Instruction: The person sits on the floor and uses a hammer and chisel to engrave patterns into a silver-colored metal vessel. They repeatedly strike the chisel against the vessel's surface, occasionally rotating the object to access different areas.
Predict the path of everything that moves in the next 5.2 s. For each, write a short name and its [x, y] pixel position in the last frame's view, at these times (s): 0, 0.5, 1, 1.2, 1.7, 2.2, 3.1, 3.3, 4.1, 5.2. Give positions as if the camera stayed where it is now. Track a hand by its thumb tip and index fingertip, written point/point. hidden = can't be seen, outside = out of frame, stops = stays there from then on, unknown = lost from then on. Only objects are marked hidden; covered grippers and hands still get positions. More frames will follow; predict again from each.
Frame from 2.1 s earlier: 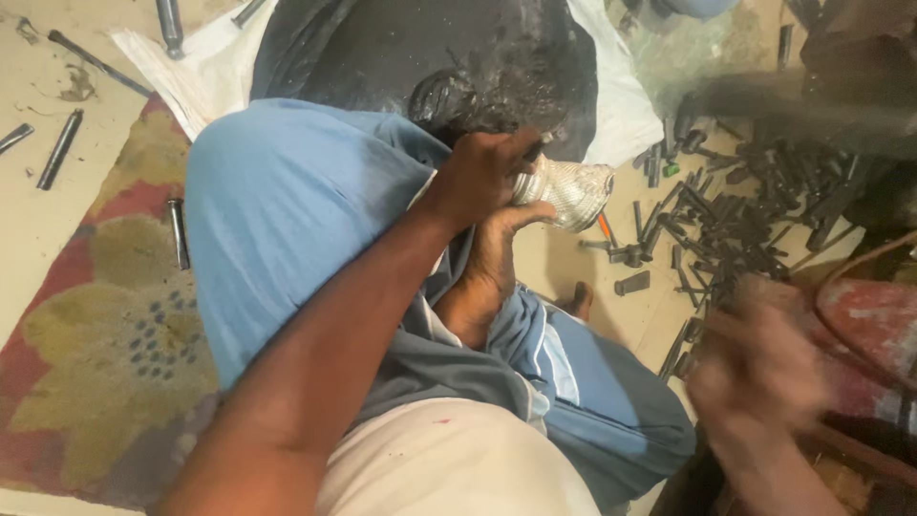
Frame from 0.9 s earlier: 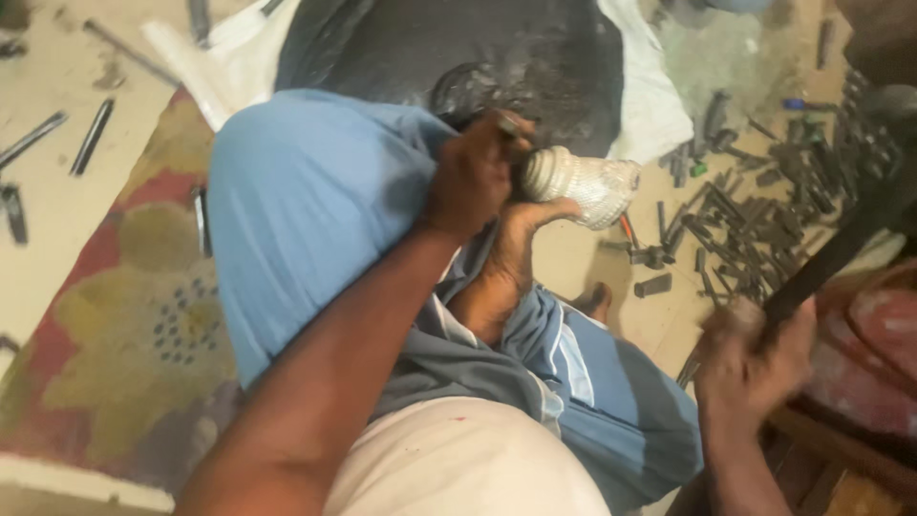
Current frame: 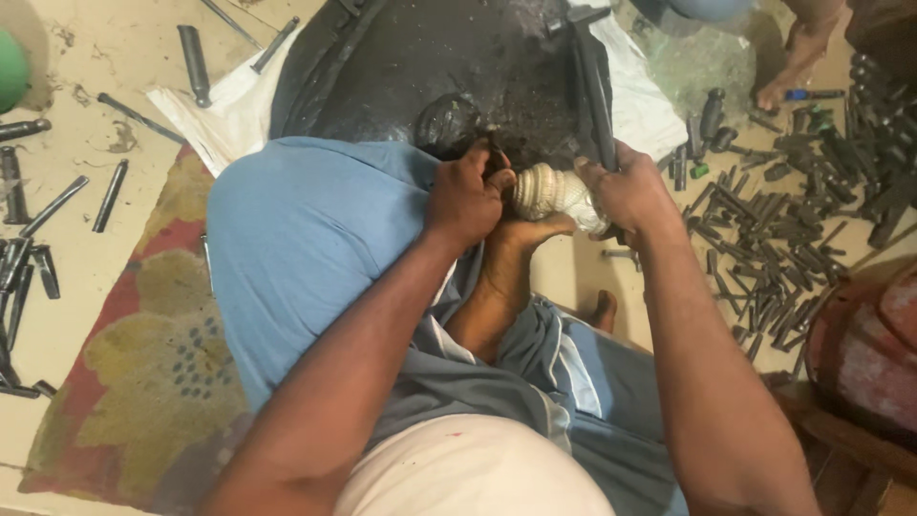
hammer: [595, 93] [711, 118] [735, 150] [860, 116] hidden hidden [731, 121] [728, 120] [716, 118] hidden
engraved silver vessel: [562, 196] [631, 207] stops
dark steel chisel: [494, 151] [556, 130] [597, 140] [622, 139] [638, 121] [650, 125] [635, 108] [636, 108] [609, 105] [598, 129]
left hand: [515, 175]/[506, 164] [555, 155]/[557, 151] [595, 171]/[597, 173] [612, 163]/[615, 159] [633, 151]/[631, 135] [657, 143]/[656, 126] [631, 127]/[635, 113] [625, 126]/[635, 106] [599, 127]/[615, 94] [592, 153]/[601, 133]
right hand: [585, 167]/[587, 166] [687, 218]/[696, 193] [796, 260]/[793, 201] [904, 208]/[900, 146] [870, 195]/[849, 149] outside/[912, 146] [854, 214]/[839, 167] [900, 202]/outside [799, 213]/[804, 171] [822, 195]/[802, 159]

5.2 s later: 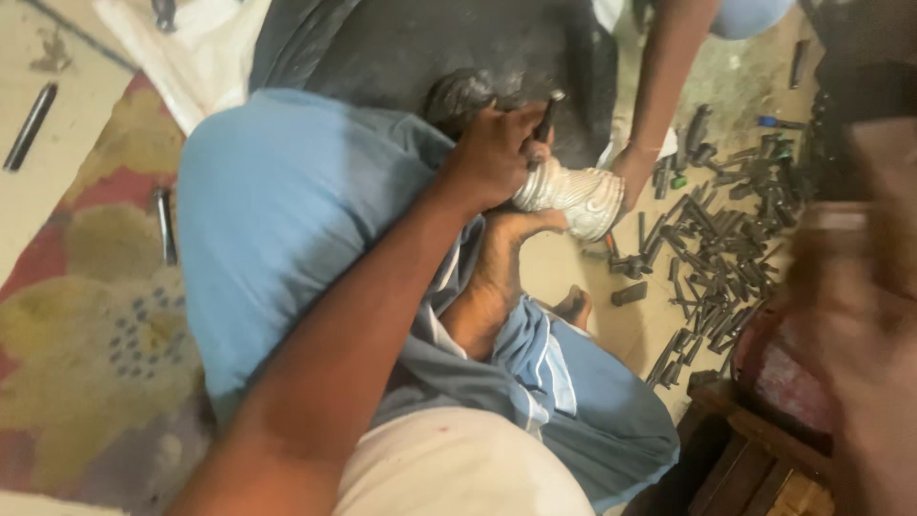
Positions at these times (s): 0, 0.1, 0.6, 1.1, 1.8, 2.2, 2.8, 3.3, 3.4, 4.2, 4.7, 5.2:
hammer: hidden hidden [690, 157] [730, 186] [629, 132] [670, 145] [749, 169] [610, 186] [615, 192] [600, 133] [589, 98] [639, 76]
engraved silver vessel: [572, 199] [572, 199] [572, 199] [572, 199] [572, 199] [572, 199] [572, 199] [526, 221] [529, 220] [532, 206] [521, 173] [517, 184]
dark steel chisel: [547, 118] [547, 125] [528, 156] [499, 114] [520, 143] [516, 145] [484, 115] [469, 137] [473, 132] [488, 100] [453, 74] [439, 18]
left hand: [539, 143]/[550, 123] [536, 150]/[547, 130] [513, 173]/[531, 146] [517, 133]/[509, 128] [515, 174]/[510, 168] [511, 175]/[511, 164] [493, 146]/[487, 139] [482, 160]/[476, 158] [484, 160]/[478, 159] [491, 149]/[488, 144] [473, 103]/[466, 100] [469, 53]/[468, 41]
right hand: [759, 224]/[746, 182] [707, 265]/[705, 204] [727, 288]/[744, 235] [680, 263]/[683, 253] [707, 205]/[704, 156] [748, 205]/[735, 162] [731, 265]/[751, 220] [555, 245]/[581, 215] [561, 235]/[580, 203] [572, 186]/[563, 176] [564, 140]/[573, 143] [609, 148]/[620, 152]

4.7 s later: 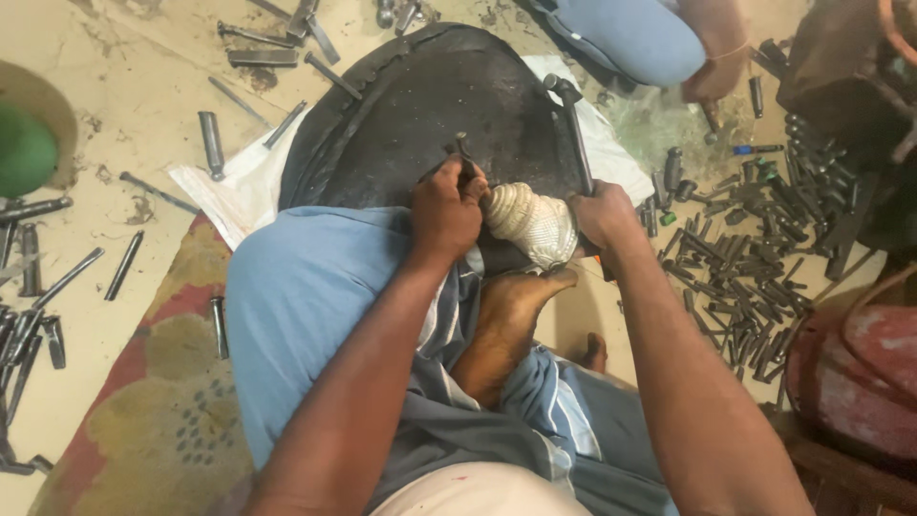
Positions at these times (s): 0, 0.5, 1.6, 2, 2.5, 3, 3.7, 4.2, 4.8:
hammer: [580, 155] [578, 123] [500, 85] [479, 75] [497, 92] [466, 112] [412, 149] [494, 124] [466, 156]
dark steel chisel: [464, 158] [447, 120] [525, 143] [521, 146] [527, 148] [527, 156] [518, 170] [508, 178] [501, 189]
left hand: [484, 176]/[477, 175] [474, 140]/[472, 132] [534, 167]/[528, 156] [526, 174]/[529, 159] [535, 173]/[530, 161] [531, 178]/[529, 166] [526, 184]/[522, 174] [521, 198]/[519, 189] [513, 208]/[513, 198]
right hand: [566, 192]/[575, 193] [605, 191]/[616, 192] [714, 190]/[699, 127] [707, 172]/[690, 108] [716, 185]/[701, 123] [697, 178]/[667, 135] [683, 213]/[663, 167] [726, 224]/[708, 174] [672, 264]/[655, 207]

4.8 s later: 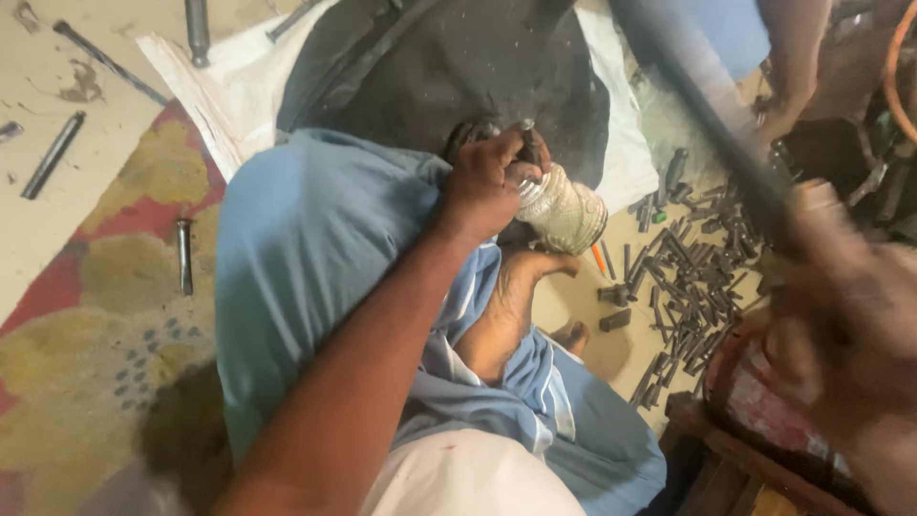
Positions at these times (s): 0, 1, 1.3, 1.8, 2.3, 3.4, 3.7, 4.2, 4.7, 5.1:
hammer: [709, 100] [552, 329] [546, 345] stops
engraved silver vessel: [563, 209] [563, 209] [544, 207] [605, 217] [707, 432] [607, 298] [514, 211] [516, 219] [514, 213] [508, 228]
dark steel chisel: [529, 143] [491, 152] hidden hidden hidden hidden hidden hidden hidden hidden
left hand: [536, 168]/[541, 156] [494, 163]/[502, 147] [521, 210]/[485, 148] [548, 236]/[575, 150] [583, 381]/[708, 316] [501, 281]/[560, 205] [448, 217]/[491, 148] [450, 207]/[503, 162] [449, 203]/[501, 152] [454, 218]/[506, 170]
right hand: [709, 262]/[709, 201] [555, 382]/[550, 361] [591, 280]/[611, 252] [585, 243]/[629, 196] [558, 391]/[644, 401] [541, 316]/[597, 277] [490, 239]/[526, 192] [473, 266]/[547, 207] [482, 299]/[499, 278] [477, 346]/[502, 318]

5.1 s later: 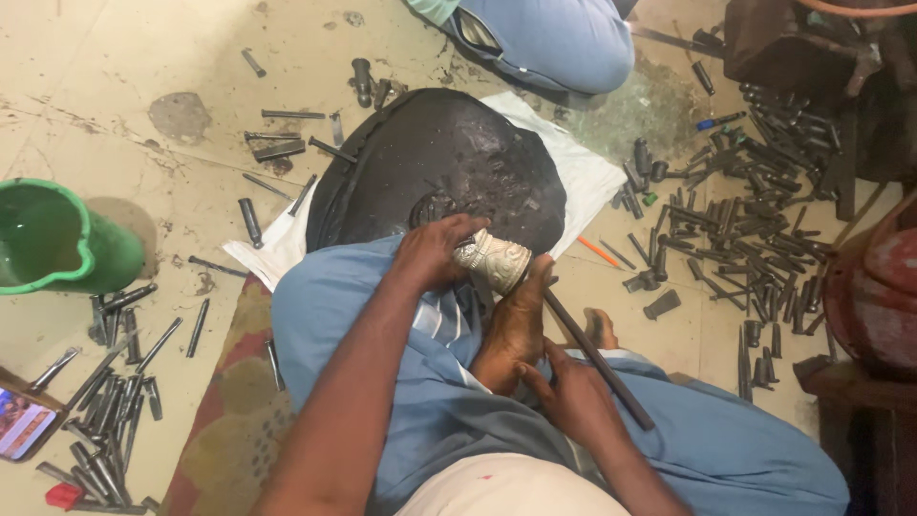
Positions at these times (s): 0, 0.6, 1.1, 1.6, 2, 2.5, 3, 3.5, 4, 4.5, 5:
hammer: [595, 355] [595, 355] [569, 330] [620, 267] [571, 241] [519, 219] [509, 202] [484, 217] [601, 171] [525, 201] [499, 218]
engraved silver vessel: [493, 259] [463, 256] stops
flat-headed steel chisel: [274, 364] [274, 364] [274, 364] [227, 278] [447, 202] [468, 220] stops
left hand: [464, 276]/[484, 222] [429, 246]/[417, 200] [254, 377]/[235, 368] [268, 300]/[244, 277] [465, 210]/[461, 201] [474, 230]/[466, 220] [480, 229]/[469, 221] [475, 229]/[469, 225] [478, 229]/[468, 223] [472, 235]/[468, 223] [477, 230]/[469, 215]
right hand: [524, 370]/[543, 340] [570, 350]/[581, 323] [607, 354]/[615, 321] [669, 337]/[669, 319] [656, 334]/[660, 296] [638, 309]/[641, 258] [638, 292]/[637, 243] [610, 290]/[592, 254] [698, 281]/[713, 223] [645, 297]/[629, 256] [629, 298]/[614, 256]

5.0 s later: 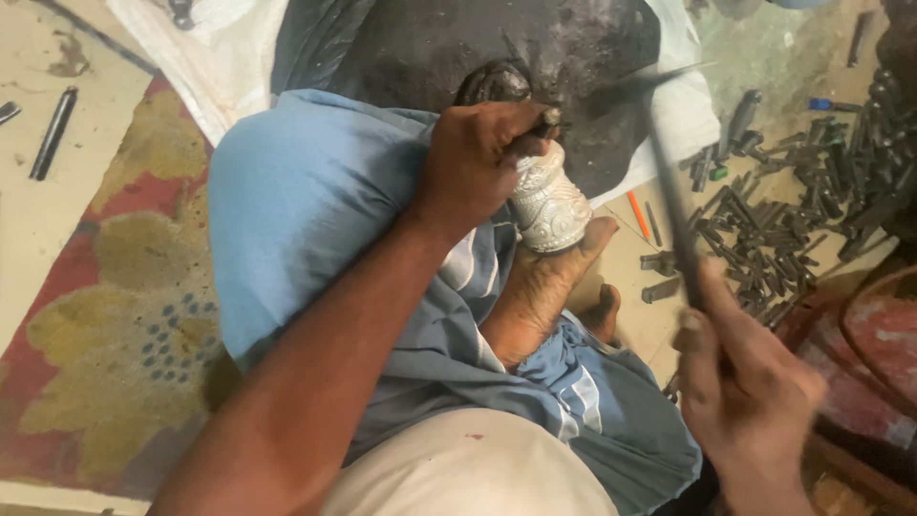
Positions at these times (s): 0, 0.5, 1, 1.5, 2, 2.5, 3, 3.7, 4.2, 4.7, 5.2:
hammer: [671, 193] [652, 189] [650, 190] [660, 184] [678, 183] [835, 151] [749, 145] hidden hidden hidden [673, 181]
flat-headed steel chisel: [547, 122] [551, 123] [551, 121] [557, 122] [558, 116] [562, 111] [559, 113] [566, 119] [569, 120] [572, 118] [562, 119]
left hand: [551, 139]/[550, 112] [549, 139]/[548, 113] [560, 143]/[558, 119] [550, 140]/[561, 113] [564, 131]/[557, 118] [558, 133]/[555, 122] [550, 138]/[559, 120] [562, 138]/[556, 125] [563, 142]/[557, 130] [568, 141]/[556, 128] [573, 137]/[552, 127]
right hand: [702, 320]/[723, 269] [684, 318]/[708, 285] [680, 314]/[703, 278] [696, 316]/[720, 276] [716, 319]/[743, 272] [795, 303]/[845, 236] [768, 314]/[814, 245] [777, 315]/[825, 249] [757, 310]/[795, 246] [746, 310]/[774, 252] [722, 305]/[745, 250]

